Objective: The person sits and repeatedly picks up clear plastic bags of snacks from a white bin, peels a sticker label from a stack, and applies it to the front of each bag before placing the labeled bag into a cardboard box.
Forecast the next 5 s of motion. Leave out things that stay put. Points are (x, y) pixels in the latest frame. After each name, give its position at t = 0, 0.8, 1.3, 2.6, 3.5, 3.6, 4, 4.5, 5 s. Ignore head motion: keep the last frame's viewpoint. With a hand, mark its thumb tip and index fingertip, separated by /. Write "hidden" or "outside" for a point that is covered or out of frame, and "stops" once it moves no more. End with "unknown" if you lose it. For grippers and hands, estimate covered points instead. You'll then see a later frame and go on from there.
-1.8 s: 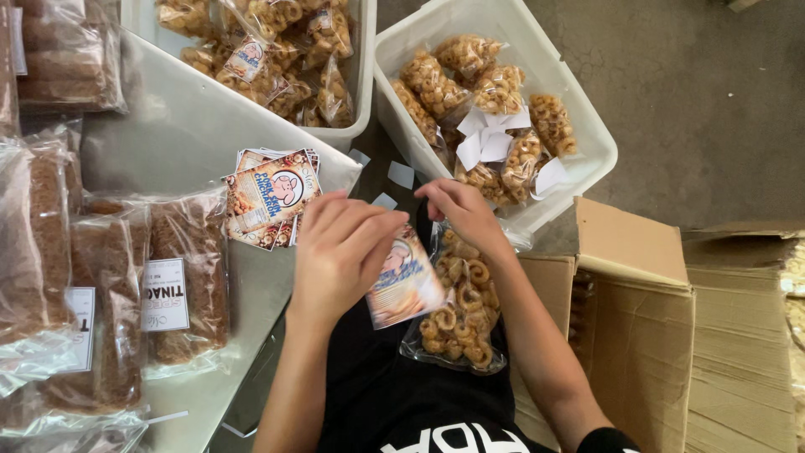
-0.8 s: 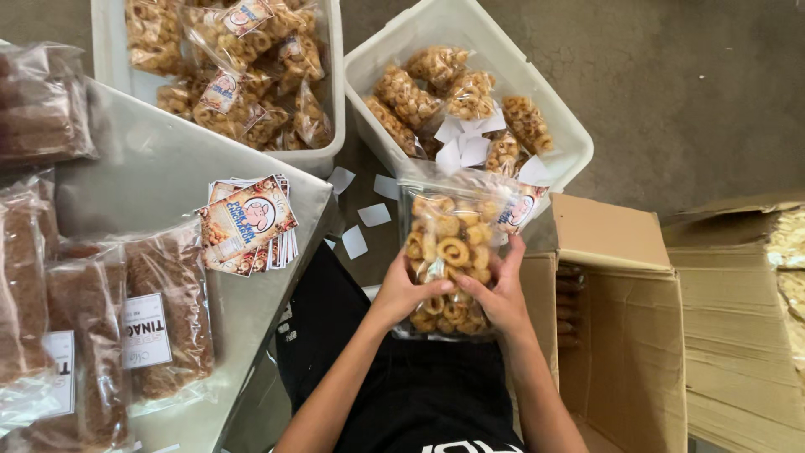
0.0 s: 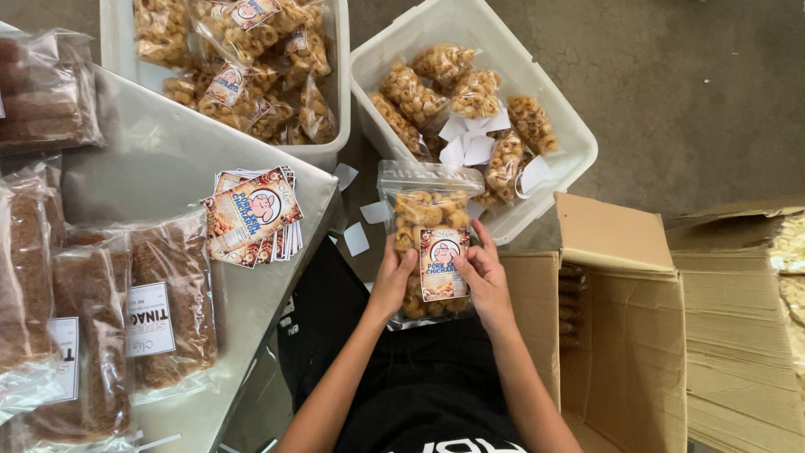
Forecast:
clear bag of pork rinds: (430, 245) (426, 236) (444, 222) (247, 19) stops
clear bag of pork rinds: (504, 166) (504, 166) (504, 166) (504, 166) (504, 166) (504, 166) (504, 166) (494, 151) (501, 140)
pork chicharon sticker label: (443, 264) (443, 251) (457, 245) (250, 10) stops
pork chicharon sticker label: (253, 209) (253, 209) (253, 209) (387, 247) (414, 264) (424, 274) (415, 226) (498, 155) (606, 123)
left hand: (413, 249)/(408, 231) (407, 240)/(403, 226) (405, 234)/(404, 214) (397, 225)/(392, 216) (413, 256)/(428, 241) (415, 257)/(424, 244) (421, 205)/(426, 193) (408, 202)/(406, 180) (446, 192)/(445, 186)
right hand: (458, 258)/(459, 265) (427, 277)/(462, 225) (447, 268)/(474, 217) (416, 226)/(414, 221) (434, 250)/(433, 250) (419, 241)/(418, 242) (436, 235)/(427, 222) (471, 189)/(506, 162) (534, 157)/(593, 152)

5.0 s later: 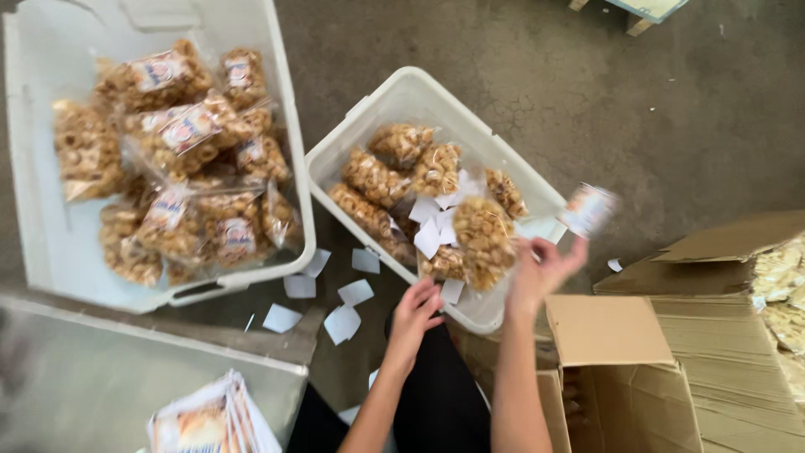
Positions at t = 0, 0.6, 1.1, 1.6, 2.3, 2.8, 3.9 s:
clear bag of pork rinds: (484, 239) (438, 347) (436, 399) (441, 402) (415, 352) (417, 353) (453, 351)
pork chicharon sticker label: (587, 210) (611, 319) (513, 296) (532, 307) (545, 345) (426, 369) (463, 377)
left hand: (434, 296)/(432, 281) (441, 388)/(411, 310) (451, 417)/(419, 336) (455, 440)/(438, 367) (401, 359)/(397, 326) (403, 355)/(396, 321) (428, 392)/(409, 347)
right hand: (519, 244)/(577, 235) (513, 381)/(586, 331) (452, 409)/(500, 330) (458, 416)/(503, 336) (562, 358)/(559, 352) (450, 374)/(450, 374) (484, 375)/(505, 322)

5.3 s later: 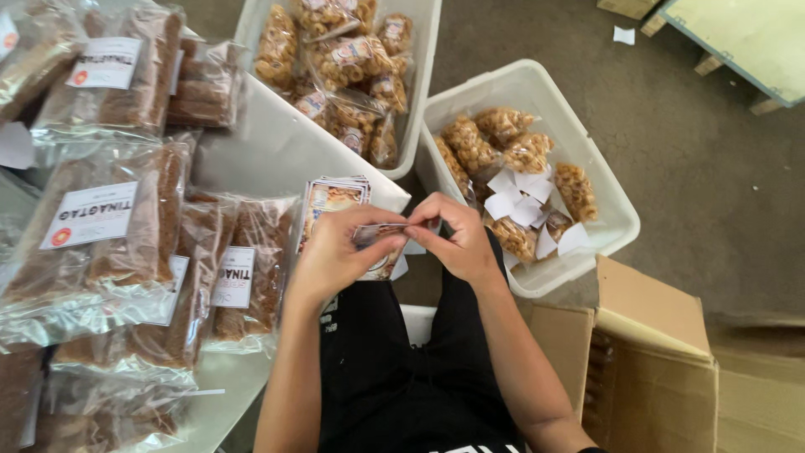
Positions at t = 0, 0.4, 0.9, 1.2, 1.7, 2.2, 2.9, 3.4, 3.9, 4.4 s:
clear bag of pork rinds: (527, 154) (527, 154) (527, 154) (527, 154) (527, 154) (527, 154) (522, 170) (502, 301) (506, 287) (499, 295)
pork chicharon sticker label: (381, 239) (437, 272) (455, 284) (464, 290) (497, 205) (574, 184) (581, 143) (632, 269) (661, 252) (562, 187)
left hand: (394, 236)/(393, 212) (468, 257)/(465, 245) (470, 274)/(469, 270) (468, 278)/(483, 272) (458, 212)/(453, 205) (460, 244)/(457, 231) (464, 217)/(461, 210) (485, 264)/(507, 259) (509, 312)/(489, 268) (503, 324)/(476, 275)
right hand: (413, 233)/(416, 227) (476, 262)/(473, 258) (476, 273)/(481, 270) (480, 282)/(480, 281) (529, 259)/(519, 233) (564, 209)/(574, 206) (544, 182)/(591, 165) (538, 288)/(601, 272) (548, 253)/(633, 253) (527, 239)/(574, 205)

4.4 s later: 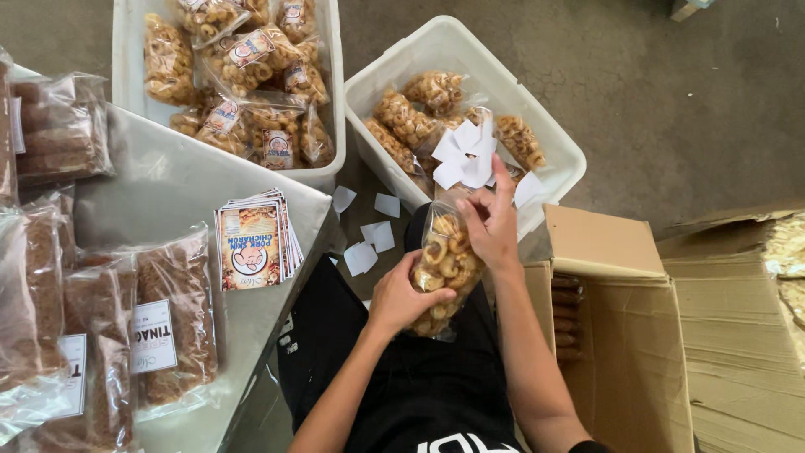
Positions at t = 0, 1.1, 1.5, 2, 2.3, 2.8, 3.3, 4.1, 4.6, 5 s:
clear bag of pork rinds: (448, 267) (422, 256) (419, 245) (411, 242) (425, 243) (444, 245) outside (272, 10) stops
pork chicharon sticker label: (484, 142) (521, 225) (431, 264) (431, 259) (440, 256) (457, 249) outside outside stops
pork chicharon sticker label: (250, 248) (250, 248) (250, 248) (250, 248) (250, 248) (250, 248) (236, 237) (297, 257) (371, 283) (392, 292)
left hand: (455, 296)/(422, 252) (408, 249)/(398, 231) (392, 240)/(388, 225) (399, 240)/(381, 220) (417, 244)/(396, 219) (408, 255)/(389, 229) (257, 233)/(193, 222) (285, 257)/(268, 259) (380, 262)/(377, 252) (401, 271)/(398, 264)
right hand: (460, 204)/(498, 159) (517, 240)/(525, 222) (446, 257)/(445, 264) (434, 255)/(456, 248) (405, 253)/(430, 200) (465, 241)/(455, 225) (317, 11)/(318, 5) (320, 230)/(317, 213) (396, 259)/(395, 254) (414, 273)/(412, 270)

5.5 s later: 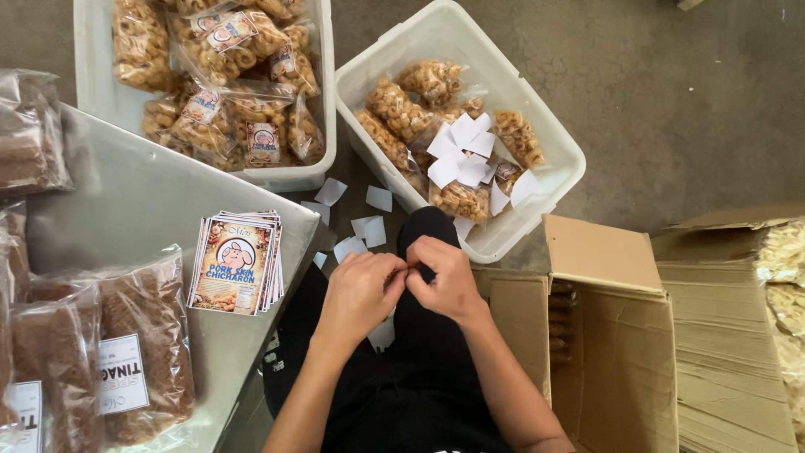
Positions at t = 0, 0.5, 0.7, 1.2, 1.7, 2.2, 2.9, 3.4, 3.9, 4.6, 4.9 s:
clear bag of pork rinds: (459, 199) (459, 199) (459, 199) (459, 199) (455, 203) (460, 203) (378, 63) (280, 129) stops
clear bag of pork rinds: (402, 109) (402, 109) (402, 109) (402, 109) (402, 109) (402, 109) (402, 109) (402, 109) (410, 126) (428, 219) (443, 241)
pork chicharon sticker label: (395, 287) (404, 278) (411, 252) (479, 173) (452, 175) (514, 120) (590, 186) (458, 98) (444, 52) (497, 175) (520, 182)
left hand: (405, 274)/(402, 268) (395, 258)/(403, 249) (347, 214)/(336, 215) (411, 214)/(394, 192) (381, 242)/(379, 233) (428, 208)/(415, 167) (359, 110)/(347, 98) (381, 254)/(378, 247) (401, 211)/(350, 182) (425, 263)/(411, 192) (437, 277)/(409, 205)
right hand: (414, 271)/(416, 265) (413, 257)/(413, 257) (405, 234)/(401, 229) (482, 188)/(486, 189) (454, 219)/(464, 178) (486, 197)/(494, 169) (540, 200)/(573, 193) (437, 141)/(473, 111) (423, 119)/(461, 79) (442, 274)/(499, 189) (435, 276)/(490, 203)

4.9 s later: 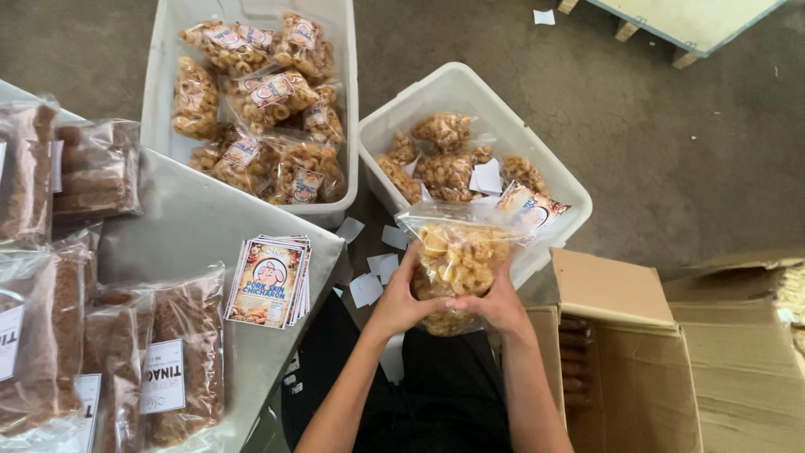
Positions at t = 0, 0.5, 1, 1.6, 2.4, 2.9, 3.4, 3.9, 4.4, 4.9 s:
clear bag of pork rinds: (458, 268) (452, 275) (441, 281) (433, 277) (448, 278) (460, 286) (353, 75) (199, 129) stops
pork chicharon sticker label: (530, 210) (525, 220) (531, 212) (442, 298) (460, 294) (471, 291) (352, 64) (185, 127) stops
pork chicharon sticker label: (267, 284) (267, 284) (267, 284) (267, 284) (267, 284) (267, 284) (267, 284) (267, 270) (372, 298) (417, 323)
left hand: (453, 303)/(424, 235) (460, 307)/(440, 253) (430, 271)/(421, 244) (415, 269)/(405, 252) (447, 280)/(418, 254) (454, 290)/(423, 248) (310, 268)/(267, 243) (266, 245)/(244, 234) (370, 277)/(365, 265) (432, 299)/(432, 291)
right hand: (451, 303)/(502, 232) (469, 289)/(504, 233) (479, 270)/(522, 230) (454, 297)/(449, 296) (443, 276)/(470, 234) (488, 307)/(482, 271) (382, 92)/(412, 66) (332, 232)/(329, 215) (403, 271)/(404, 267) (446, 301)/(443, 297)

